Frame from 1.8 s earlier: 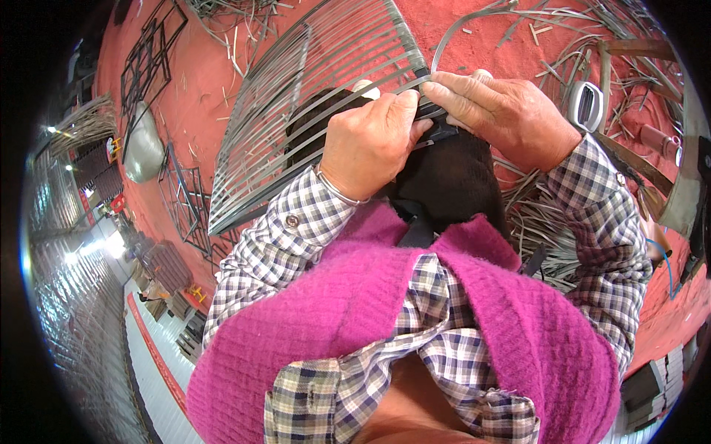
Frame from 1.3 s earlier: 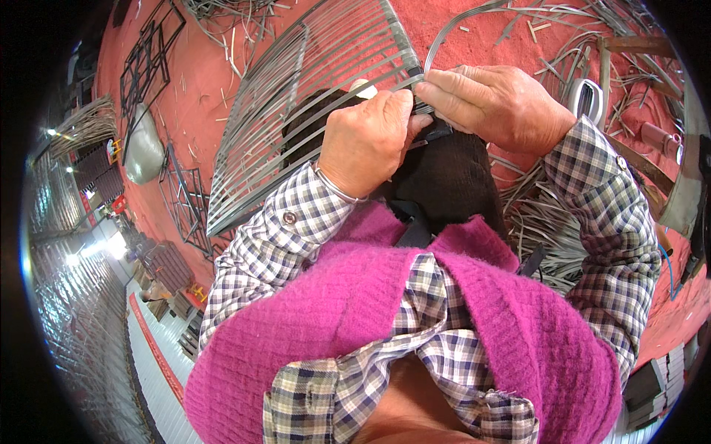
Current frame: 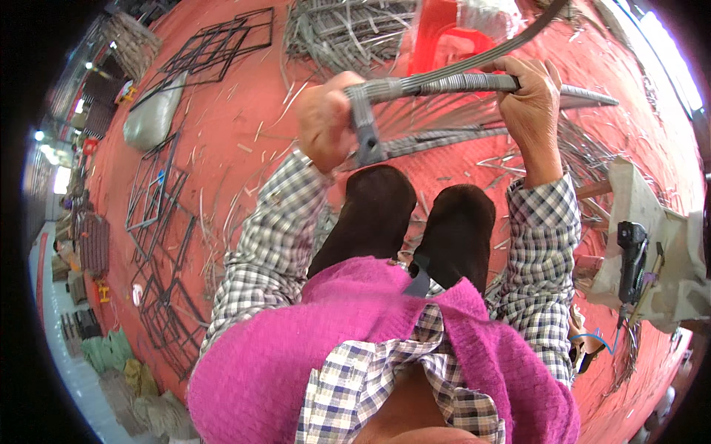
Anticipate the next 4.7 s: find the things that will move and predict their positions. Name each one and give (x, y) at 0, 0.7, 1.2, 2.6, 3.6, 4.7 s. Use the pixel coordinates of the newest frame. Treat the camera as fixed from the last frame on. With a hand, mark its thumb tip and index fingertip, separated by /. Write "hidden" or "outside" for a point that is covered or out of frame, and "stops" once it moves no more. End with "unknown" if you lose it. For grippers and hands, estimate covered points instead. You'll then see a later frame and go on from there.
metal frame woven with gray strips: (455, 113) (524, 172) (499, 189) (552, 169) (528, 154) (535, 162)
black pneumatic staple gun: (632, 259) (632, 259) (632, 259) (633, 249) (638, 235) (595, 224)
short gray rattan strip: (500, 50) (560, 153) (557, 135) (469, 143) (545, 161) (559, 165)
left hand: (343, 99)/(371, 104) (459, 206)/(467, 204) (470, 209)/(469, 206) (496, 188)/(486, 183) (520, 178)/(519, 182) (531, 180)/(541, 179)
right hand: (498, 81)/(486, 71) (539, 154)/(529, 131) (558, 144)/(534, 156) (627, 256)/(632, 255) (628, 254)/(630, 253) (633, 268)/(637, 243)

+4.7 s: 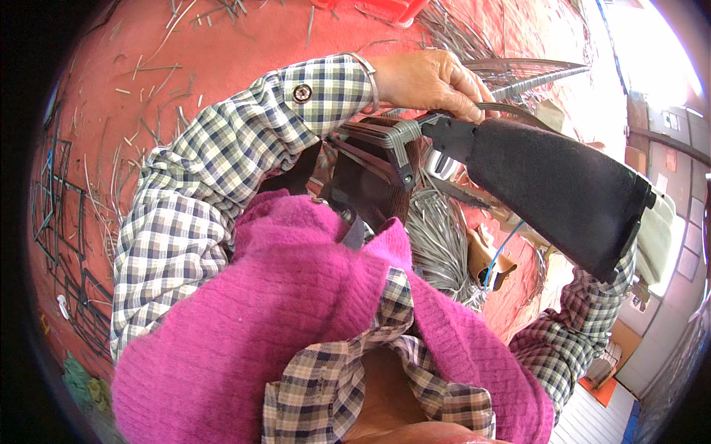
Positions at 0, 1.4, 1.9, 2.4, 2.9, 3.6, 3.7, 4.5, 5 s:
metal frame woven with gray strips: (478, 98) (510, 106) (514, 106) (496, 97) (486, 99) (486, 99) (486, 99) (484, 98) (489, 95)
black pneumatic staple gun: (550, 189) (564, 186) (556, 180) stops
metal snips: hidden hidden (560, 223) (462, 213) (460, 146) (468, 141) (474, 144) hidden hidden
short gray rattan strip: (511, 110) (370, 57) (407, 81) (469, 44) (456, 44) (445, 57) (394, 16) hidden hidden
left hand: (474, 118)/(483, 118) (417, 115)/(391, 119) (441, 126)/(408, 118) (473, 71)/(454, 88) (459, 72)/(446, 91) (442, 58)/(445, 79) outside/(429, 15) (425, 107)/(413, 108) (433, 98)/(431, 106)
right hand: (568, 227)/(575, 205) (544, 177)/(554, 184) (562, 230)/(566, 230) (477, 235)/(470, 212) (456, 181)/(488, 142) (472, 183)/(489, 142) (482, 173)/(496, 138) (454, 145)/(461, 117) (444, 126)/(453, 102)

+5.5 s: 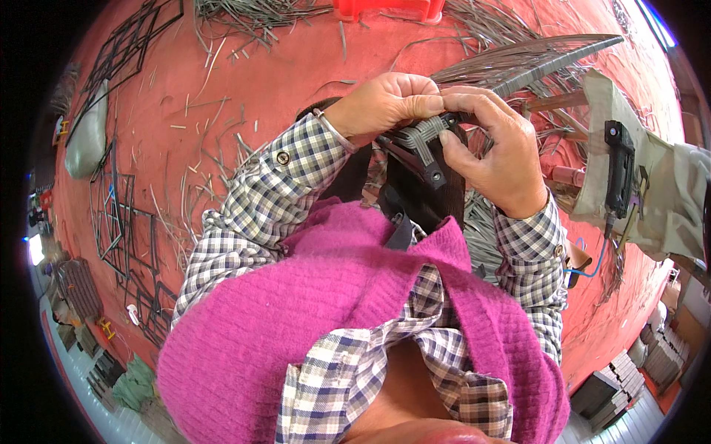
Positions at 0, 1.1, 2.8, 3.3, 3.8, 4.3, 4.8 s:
metal frame woven with gray strips: (494, 84) (502, 85) (342, 96) (437, 128) (468, 80) (457, 9) (472, 37)
left hand: (445, 101)/(442, 112) (431, 95)/(433, 103) unknown
right hand: (447, 134)/(450, 104) (449, 128)/(447, 100) (390, 183)/(388, 167) (378, 198)/(381, 170) (383, 154)/(390, 125) (344, 86)/(355, 58) (381, 153)/(399, 112)

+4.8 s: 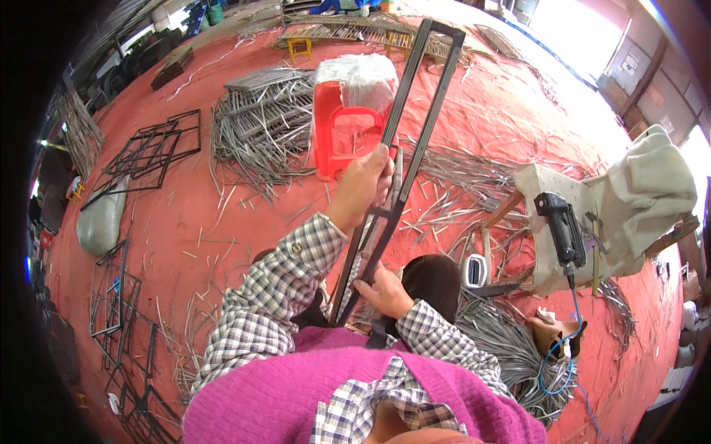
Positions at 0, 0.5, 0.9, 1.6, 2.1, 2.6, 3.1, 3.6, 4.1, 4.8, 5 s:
metal frame woven with gray strips: (391, 194) (381, 181) (348, 167) (357, 197) (352, 207) (323, 228) (294, 195) (305, 192) (314, 200) (324, 218) (329, 221)
bundle of long gray rattan strips: hidden hidden hidden hidden hidden hidden (497, 387) (500, 398) (498, 401) (498, 377) (570, 403)
left hand: (380, 144)/(386, 175) (381, 124)/(372, 149) (341, 61)/(328, 98) (349, 117)/(346, 121) (326, 137)/(324, 136) (282, 153)/(290, 152) (216, 127)/(216, 116) (227, 134)/(222, 122) (245, 156)/(239, 147) (268, 178)/(267, 182) (271, 183)/(271, 188)
right hand: (356, 283)/(366, 254) (342, 271)/(347, 240) (418, 269)/(412, 262) (471, 324)/(467, 320) (462, 357)/(461, 351) (472, 386)/(478, 389) (485, 387)/(491, 402) (495, 398)/(494, 405) (490, 398)/(486, 401) (482, 384)/(482, 386) (566, 403)/(556, 411)

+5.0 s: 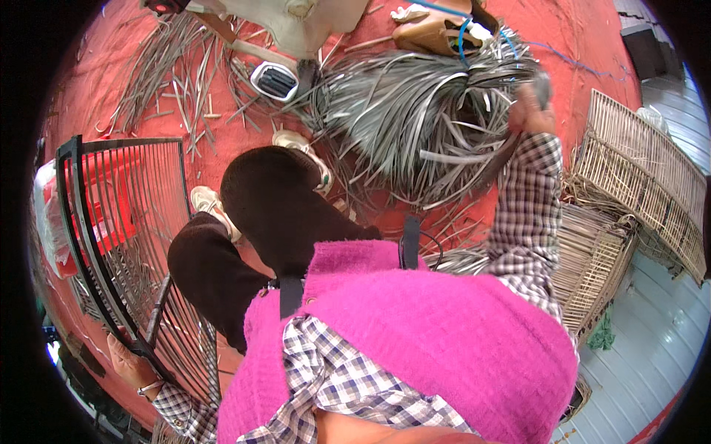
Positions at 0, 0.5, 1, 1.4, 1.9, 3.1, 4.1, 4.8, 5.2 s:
metal frame woven with gray strips: (142, 261) (143, 260) (146, 260) (147, 413) (147, 413) (163, 378) (156, 345) (149, 324) (149, 324)
bundle of long gray rattan strips: (535, 83) (641, 76) (675, 82) hidden hidden (98, 274) (100, 297) (95, 327) (89, 316)
left hand: (111, 338)/(118, 326) (115, 321)/(122, 315) (116, 306)/(118, 298) unknown
right hand: (529, 85)/(526, 103) (665, 83)/(660, 88) unknown

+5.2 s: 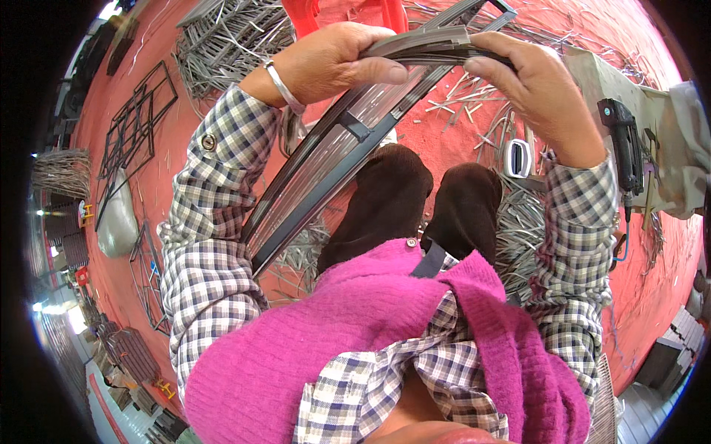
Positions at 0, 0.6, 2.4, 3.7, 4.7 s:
metal frame woven with gray strips: (355, 131) (355, 131) (393, 147) (323, 163) (326, 173)
black pneumatic staple gun: (622, 142) (622, 142) (622, 142) (600, 164) (481, 143)
bundle of long gray rattan strips: (411, 47) (422, 36) (426, 87) (332, 119) (346, 113)
left hand: (405, 75)/(403, 66) (431, 55)/(426, 67) (412, 120)/(400, 108) (318, 152)/(310, 144) (327, 147)/(320, 135)
right hand: (471, 63)/(469, 37) (536, 42)/(491, 36) (455, 99)/(437, 98) (599, 175)/(598, 181) (450, 189)/(450, 189)

